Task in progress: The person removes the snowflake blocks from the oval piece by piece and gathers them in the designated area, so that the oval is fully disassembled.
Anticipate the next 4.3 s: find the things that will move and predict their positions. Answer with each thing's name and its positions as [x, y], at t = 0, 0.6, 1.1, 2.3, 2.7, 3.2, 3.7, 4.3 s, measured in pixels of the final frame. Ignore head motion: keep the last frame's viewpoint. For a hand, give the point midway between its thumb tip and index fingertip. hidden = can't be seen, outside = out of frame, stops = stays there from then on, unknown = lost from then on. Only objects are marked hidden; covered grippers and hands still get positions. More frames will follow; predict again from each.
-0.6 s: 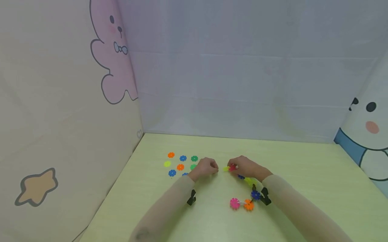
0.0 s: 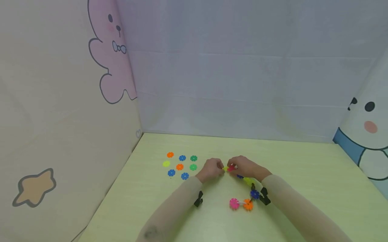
yellow snowflake block: [226, 169] [225, 171] [224, 170] [220, 169] [210, 165] [207, 164] stops
left hand: [222, 171] [222, 172] [222, 172] [220, 170] [212, 166] [206, 164] stops

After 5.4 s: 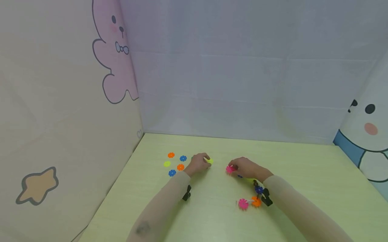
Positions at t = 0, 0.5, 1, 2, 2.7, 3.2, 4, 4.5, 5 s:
pink snowflake block: [230, 169] [229, 170] [229, 171] [229, 172] [228, 173] [228, 172] [226, 172] [219, 166] [209, 163]
left hand: [210, 163] [220, 170] [226, 170] [225, 171] [224, 173] [226, 172] [226, 171] [220, 166] [209, 162]

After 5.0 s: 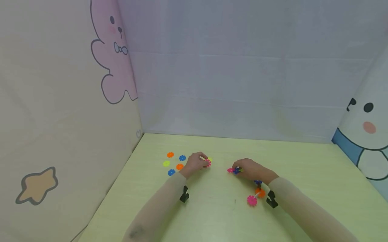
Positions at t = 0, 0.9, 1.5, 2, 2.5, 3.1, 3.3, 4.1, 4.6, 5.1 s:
pink snowflake block: [208, 163] [206, 171] stops
left hand: [208, 162] [206, 171] [205, 169] [212, 167] [221, 172] [226, 173] stops

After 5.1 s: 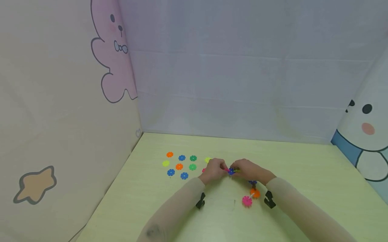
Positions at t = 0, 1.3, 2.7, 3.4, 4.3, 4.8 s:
pink snowflake block: [227, 170] [206, 167] [197, 176] stops
left hand: [227, 172] [207, 166] [196, 173] [207, 169] [220, 174] [223, 174]

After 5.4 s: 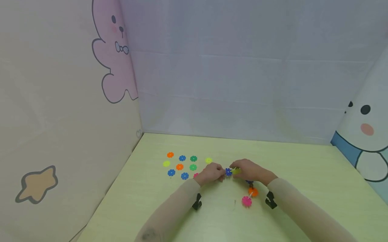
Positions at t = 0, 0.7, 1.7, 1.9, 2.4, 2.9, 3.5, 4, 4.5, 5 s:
dark blue snowflake block: [229, 172] [226, 172] [225, 173] [225, 172] [223, 172] [222, 172] [214, 163] [205, 159] [202, 162] [202, 165]
left hand: [224, 174] [222, 174] [225, 172] [225, 171] [224, 171] [223, 172] [214, 163] [202, 157] [199, 161] [199, 163]

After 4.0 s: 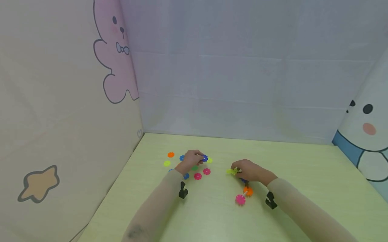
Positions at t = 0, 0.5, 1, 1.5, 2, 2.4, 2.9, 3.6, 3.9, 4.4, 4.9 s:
left hand: [203, 157] [199, 161] [200, 162] [199, 161] [210, 165] [219, 171] [225, 175] stops

